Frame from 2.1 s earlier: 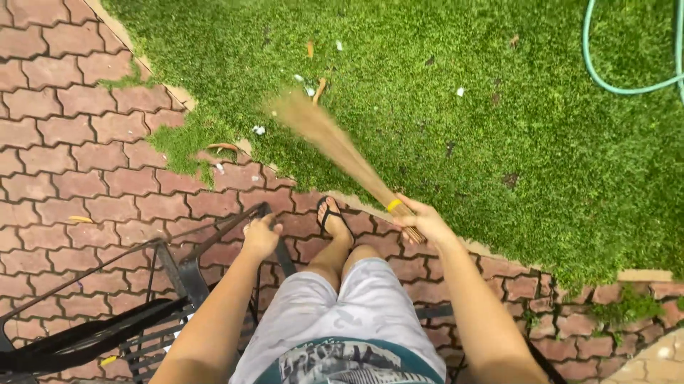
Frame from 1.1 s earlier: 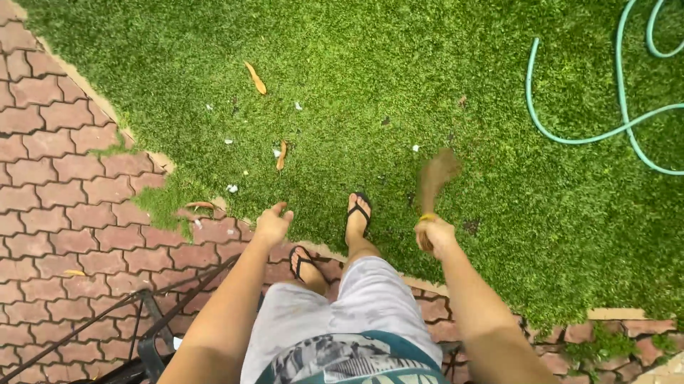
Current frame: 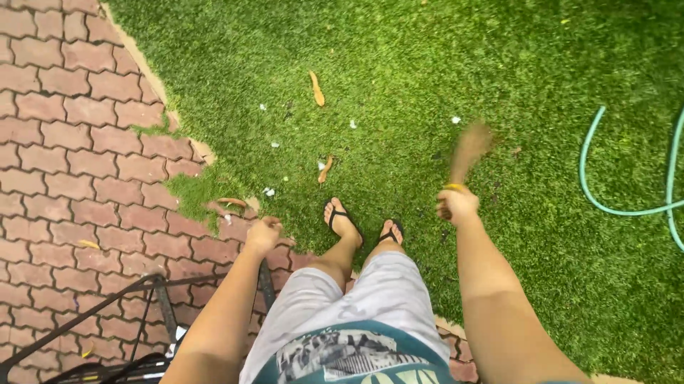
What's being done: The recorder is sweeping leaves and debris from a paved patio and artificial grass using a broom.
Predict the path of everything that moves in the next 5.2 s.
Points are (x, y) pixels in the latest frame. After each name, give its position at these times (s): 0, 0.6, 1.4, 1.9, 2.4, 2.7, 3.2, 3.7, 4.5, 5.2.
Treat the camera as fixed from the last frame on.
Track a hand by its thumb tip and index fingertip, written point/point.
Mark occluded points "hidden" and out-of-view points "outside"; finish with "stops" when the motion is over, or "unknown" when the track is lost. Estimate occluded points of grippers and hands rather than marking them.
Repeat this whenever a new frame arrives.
stick broom with yellow band: (464, 162) (311, 199) (290, 154) (415, 97) (564, 29) (380, 48) outside outside outside outside
left hand: (280, 225)/(276, 221) (252, 223)/(249, 217) (278, 196)/(278, 194) (314, 148)/(310, 143) (353, 75)/(347, 69) (359, 68)/(354, 63) (349, 11)/(343, 8) outside outside outside
right hand: (439, 197)/(443, 189) (320, 238)/(320, 230) (342, 194)/(337, 175) (385, 141)/(386, 145) (522, 78)/(538, 63) (433, 91)/(422, 73) (511, 12)/(510, 20) outside outside outside

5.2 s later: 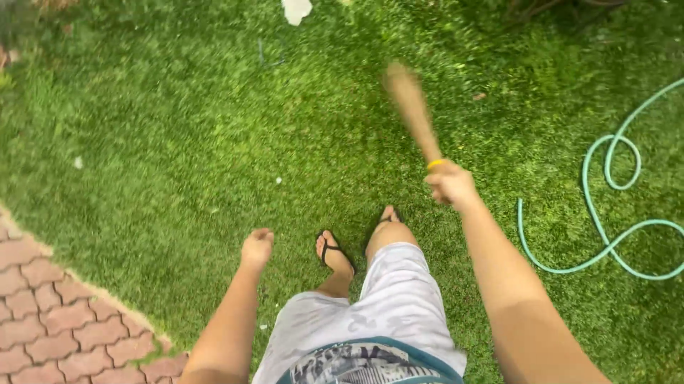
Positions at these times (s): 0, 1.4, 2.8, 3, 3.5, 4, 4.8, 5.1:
stick broom with yellow band: (418, 123) (475, 123) (448, 7) (295, 12) outside outside outside (213, 2)
left hand: (272, 232)/(267, 228) (381, 112)/(368, 108) (330, 36)/(320, 39) (332, 26)/(319, 24) (321, 3)/outside outside outside outside
right hand: (428, 179)/(431, 168) (453, 156)/(456, 158) (438, 42)/(440, 43) (394, 32)/(374, 24) outside outside outside outside

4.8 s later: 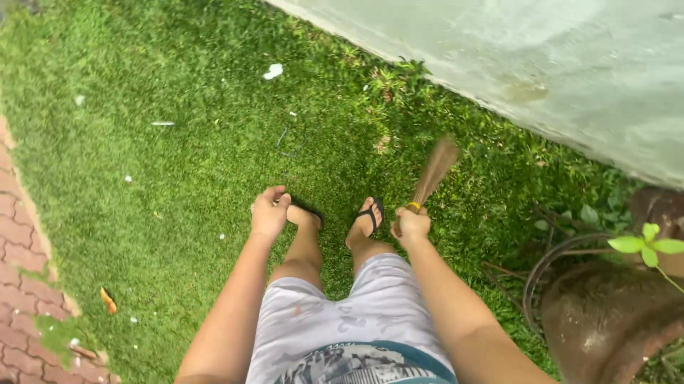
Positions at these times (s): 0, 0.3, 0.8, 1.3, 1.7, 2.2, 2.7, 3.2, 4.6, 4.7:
stick broom with yellow band: (430, 179) (188, 197) (332, 131) (270, 143) (274, 109) (110, 117) (87, 169) (153, 90) (67, 65) (13, 118)
left hand: (287, 196)/(281, 187) (247, 197)/(242, 190) (206, 198)/(202, 194) (200, 198)/(197, 194) (177, 201)/(171, 197) (175, 213)/(172, 212) (178, 202)/(176, 204) (164, 162)/(164, 164) (83, 155)/(89, 162) (69, 143)/(75, 149)
right hand: (399, 209)/(407, 205) (247, 220)/(245, 212) (355, 167)/(357, 156) (267, 188)/(272, 178) (277, 159)/(284, 150) (169, 163)/(170, 141) (134, 169)/(137, 168) (165, 123)/(170, 118) (83, 93)/(88, 87) (43, 99)/(53, 101)

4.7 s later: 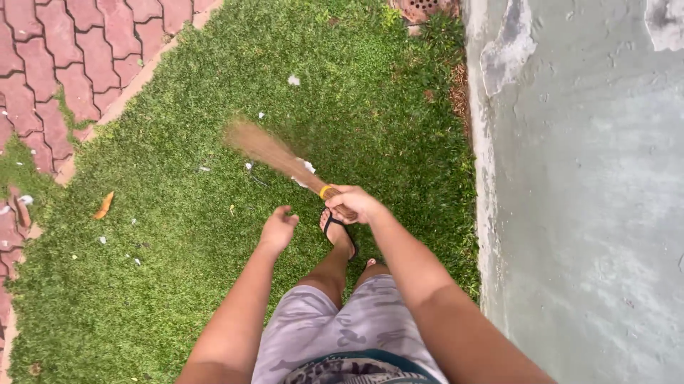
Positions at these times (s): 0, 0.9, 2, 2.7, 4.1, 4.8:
stick broom with yellow band: (291, 167) (350, 109) (440, 17) (410, 30) (276, 66) (293, 140)
left hand: (297, 215)/(288, 206) (269, 200)/(262, 196) (342, 128)/(329, 128) (349, 144)/(336, 145) (395, 241)/(387, 245) (362, 214)/(356, 219)
right hand: (332, 199)/(328, 187) (377, 140)/(372, 133) (511, 51)/(498, 36) (428, 55)/(429, 57) (339, 112)/(331, 105) (341, 117)/(332, 119)

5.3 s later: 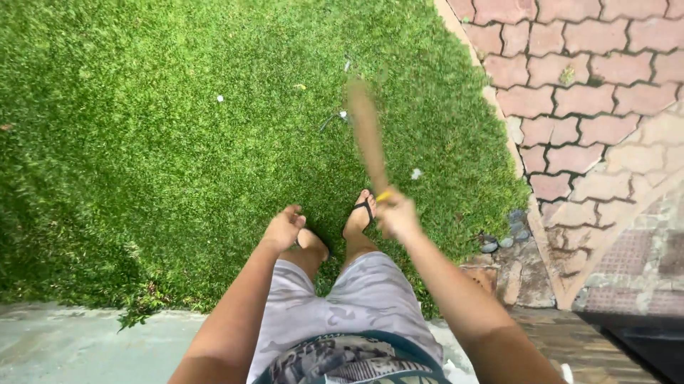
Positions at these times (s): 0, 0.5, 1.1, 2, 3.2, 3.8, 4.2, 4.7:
stick broom with yellow band: (371, 149) (372, 114) (299, 84) (379, 44) outside outside outside outside
left hand: (302, 217)/(298, 206) (263, 212)/(260, 204) (196, 179)/(195, 175) (191, 168)/(189, 165) (190, 21)/(185, 20) outside outside outside
right hand: (377, 209)/(376, 199) (356, 178)/(361, 168) (283, 152)/(288, 150) (344, 86)/(356, 76) (346, 4)/outside outside outside outside

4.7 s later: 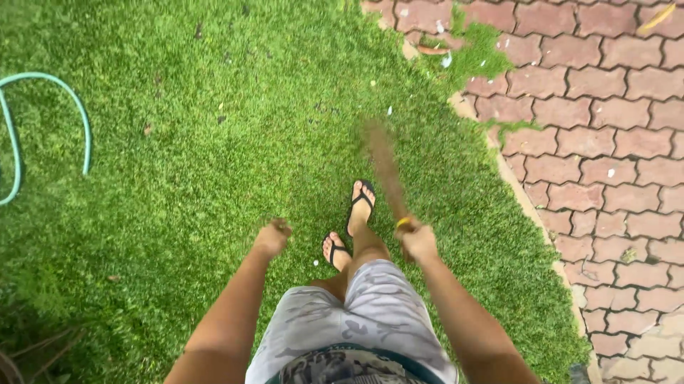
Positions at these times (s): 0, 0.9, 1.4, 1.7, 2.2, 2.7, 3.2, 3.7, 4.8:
stick broom with yellow band: (390, 183) (454, 149) (202, 133) (144, 131) (267, 72) (294, 49) outside (225, 1) (332, 88)
left hand: (290, 226)/(282, 220) (267, 183)/(262, 177) (160, 159)/(152, 150) (128, 173)/(119, 169) (131, 156)/(127, 156) (104, 80)/(102, 78) (134, 41)/(128, 35) (112, 27)/(105, 23) (275, 42)/(277, 36)
right hand: (397, 233)/(405, 217) (416, 171)/(421, 183) (206, 164)/(216, 157) (137, 175)/(151, 170) (244, 104)/(253, 100) (290, 80)/(294, 80) (162, 8)/(183, 0) (223, 38)/(233, 38) (339, 121)/(344, 118)

